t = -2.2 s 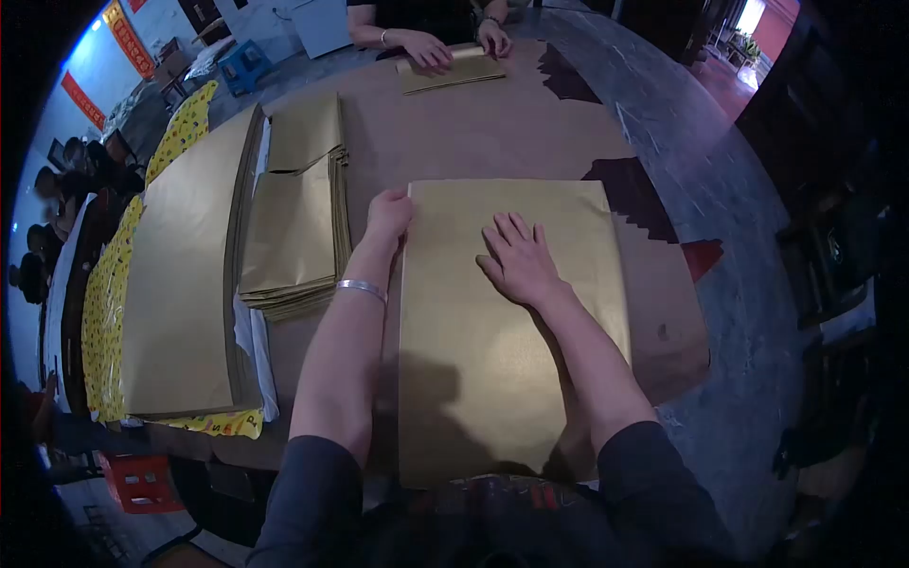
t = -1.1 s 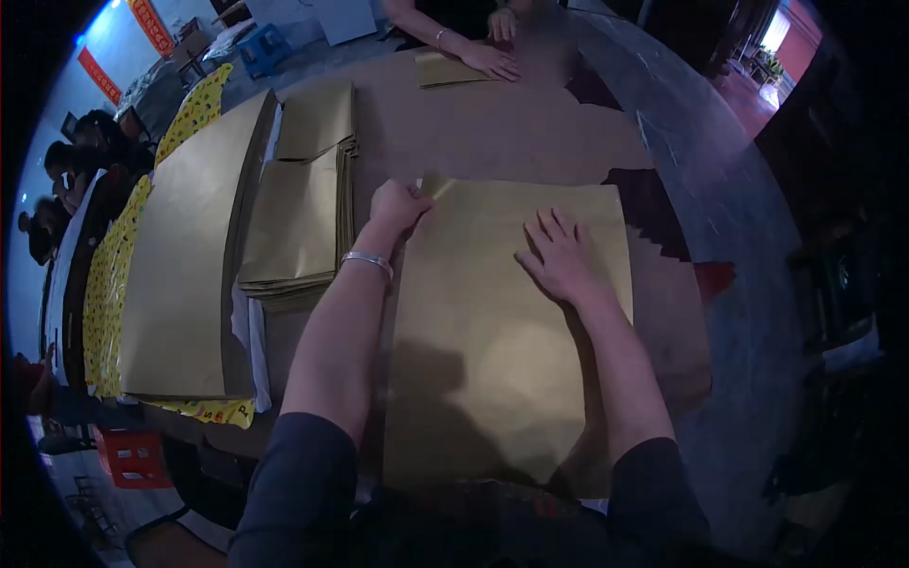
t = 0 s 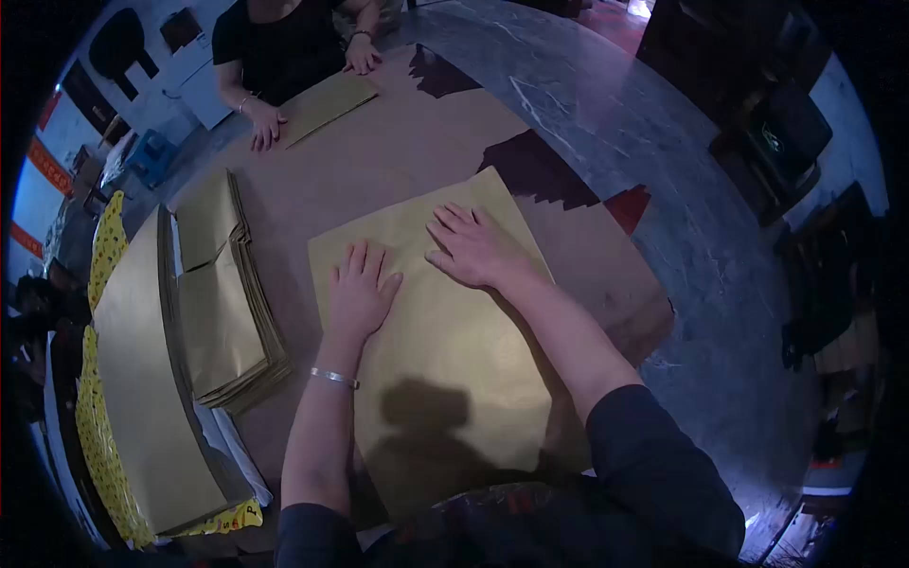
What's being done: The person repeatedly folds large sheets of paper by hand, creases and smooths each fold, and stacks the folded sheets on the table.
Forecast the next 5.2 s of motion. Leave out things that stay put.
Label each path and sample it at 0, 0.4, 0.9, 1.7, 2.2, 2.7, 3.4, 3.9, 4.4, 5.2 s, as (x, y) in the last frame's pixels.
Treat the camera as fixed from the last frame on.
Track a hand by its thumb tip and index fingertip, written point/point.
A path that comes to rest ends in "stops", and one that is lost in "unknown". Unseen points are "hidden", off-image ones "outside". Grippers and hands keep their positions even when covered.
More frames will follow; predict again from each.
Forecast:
large gold paper sheet: (447, 334) (451, 331) (448, 336) (454, 340) (464, 342) (462, 342) (455, 382) (459, 389) (461, 410) (463, 348)
left hand: (398, 278)/(380, 249) (396, 279)/(377, 248) (395, 275)/(376, 246) (417, 293)/(399, 259) (417, 295)/(399, 260) (416, 294)/(399, 259) (389, 454)/(374, 416) (387, 510)/(389, 471) (393, 533)/(391, 486) (363, 221)/(356, 205)
right hand: (432, 256)/(435, 223) (455, 216)/(466, 181) (485, 218)/(500, 180) (470, 265)/(466, 221) (537, 337)/(521, 287) (514, 281)/(500, 237) (567, 392)/(539, 358) (606, 434)/(580, 392) (596, 393)/(575, 391) (598, 405)/(572, 399)

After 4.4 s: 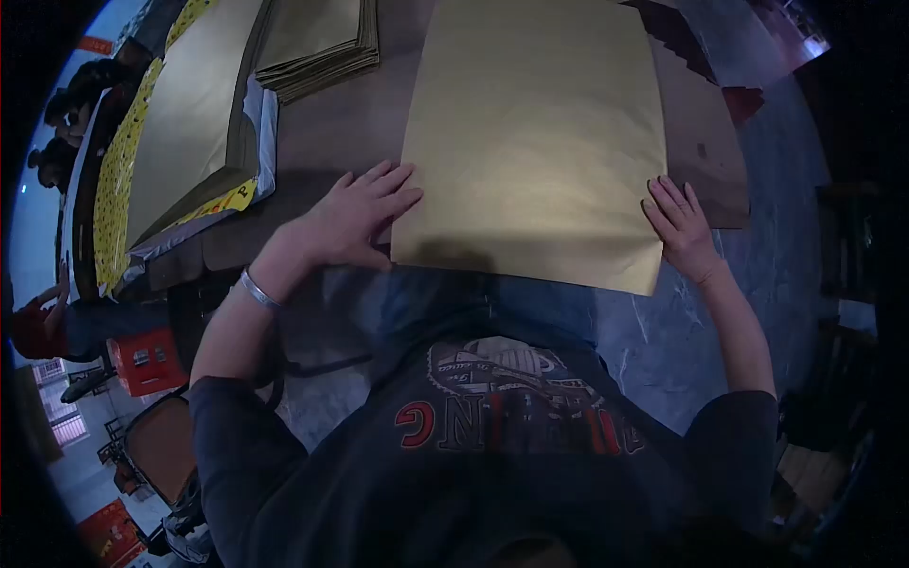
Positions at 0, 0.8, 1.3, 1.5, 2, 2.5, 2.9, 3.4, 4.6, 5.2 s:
large gold paper sheet: (537, 135) (558, 101) (560, 79) (551, 32) (553, 57) (544, 67) (537, 72) (509, 65) (477, 56) (492, 47)
left hand: (384, 256)/(416, 189) outside outside outside (601, 45)/(605, 25) (642, 138)/(639, 91) (649, 170)/(650, 126) (654, 199)/(660, 158) (366, 146)/(369, 134) (386, 143)/(389, 135)
right hand: (661, 223)/(646, 201) (658, 238)/(640, 210) (657, 231)/(639, 197) (656, 164)/(638, 132) (660, 119)/(640, 92) (612, 44)/(608, 27) (611, 43)/(608, 27) (620, 42)/(615, 25) (533, 176)/(536, 137) (555, 161)/(557, 131)

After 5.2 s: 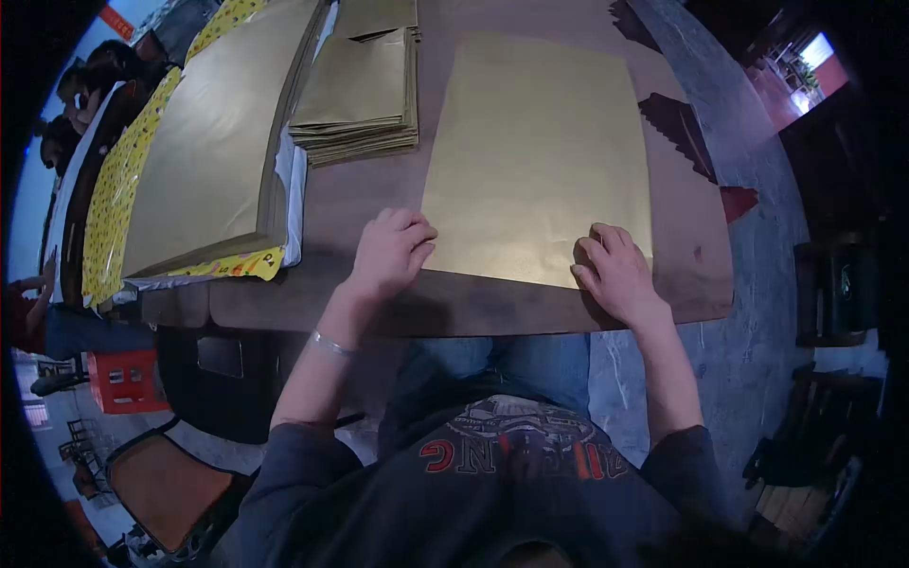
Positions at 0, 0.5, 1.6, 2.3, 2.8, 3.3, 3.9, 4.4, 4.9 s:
large gold paper sheet: (540, 159) (566, 164) (566, 160) (566, 157) (569, 168) (549, 164) (556, 146) (543, 153) (538, 268)
left hand: (430, 242)/(433, 233) (439, 256)/(442, 248) (468, 236)/(472, 192) (491, 271)/(507, 245) (526, 287)/(537, 275) (524, 290)/(524, 264) (441, 197)/(440, 191) (416, 217)/(415, 209) (380, 467)/(423, 425)
right hand: (578, 272)/(583, 244) (429, 254)/(445, 209) (478, 182)/(501, 148) (675, 265)/(674, 240) (650, 308)/(648, 281) (647, 295)/(642, 276) (666, 249)/(686, 210) (627, 245)/(630, 220) (629, 357)/(623, 338)

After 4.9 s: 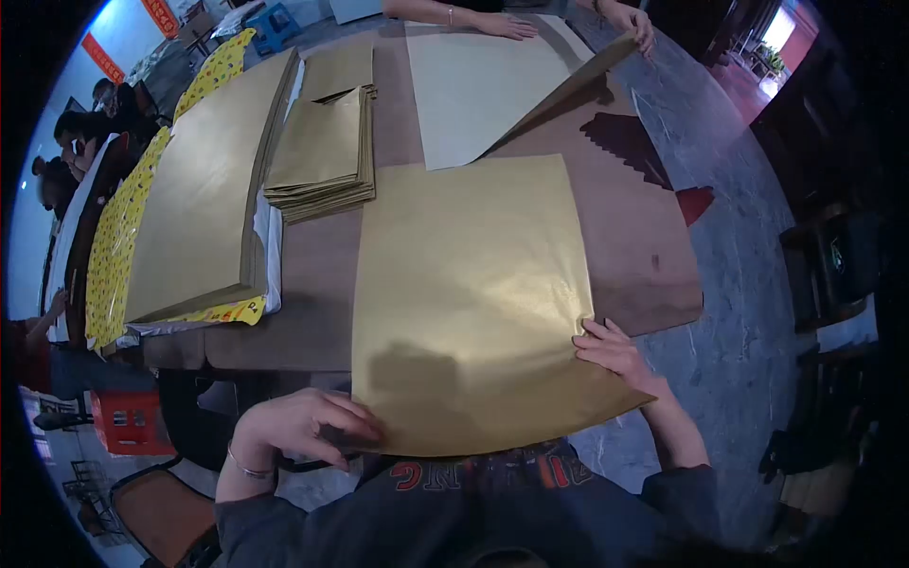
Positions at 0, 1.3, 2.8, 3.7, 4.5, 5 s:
large gold paper sheet: (476, 298) (502, 232) (482, 244) (490, 247) (491, 262) (489, 263)
left hand: (342, 476)/(377, 439) (384, 269)/(389, 276) (397, 215)/(386, 199) (399, 212)/(393, 214) (401, 236)/(394, 242) (397, 221)/(384, 231)
right hand: (587, 372)/(579, 355) (604, 302)/(603, 308) (591, 302)/(600, 314) (596, 309)/(604, 318) (613, 299)/(619, 308) (610, 298)/(616, 309)

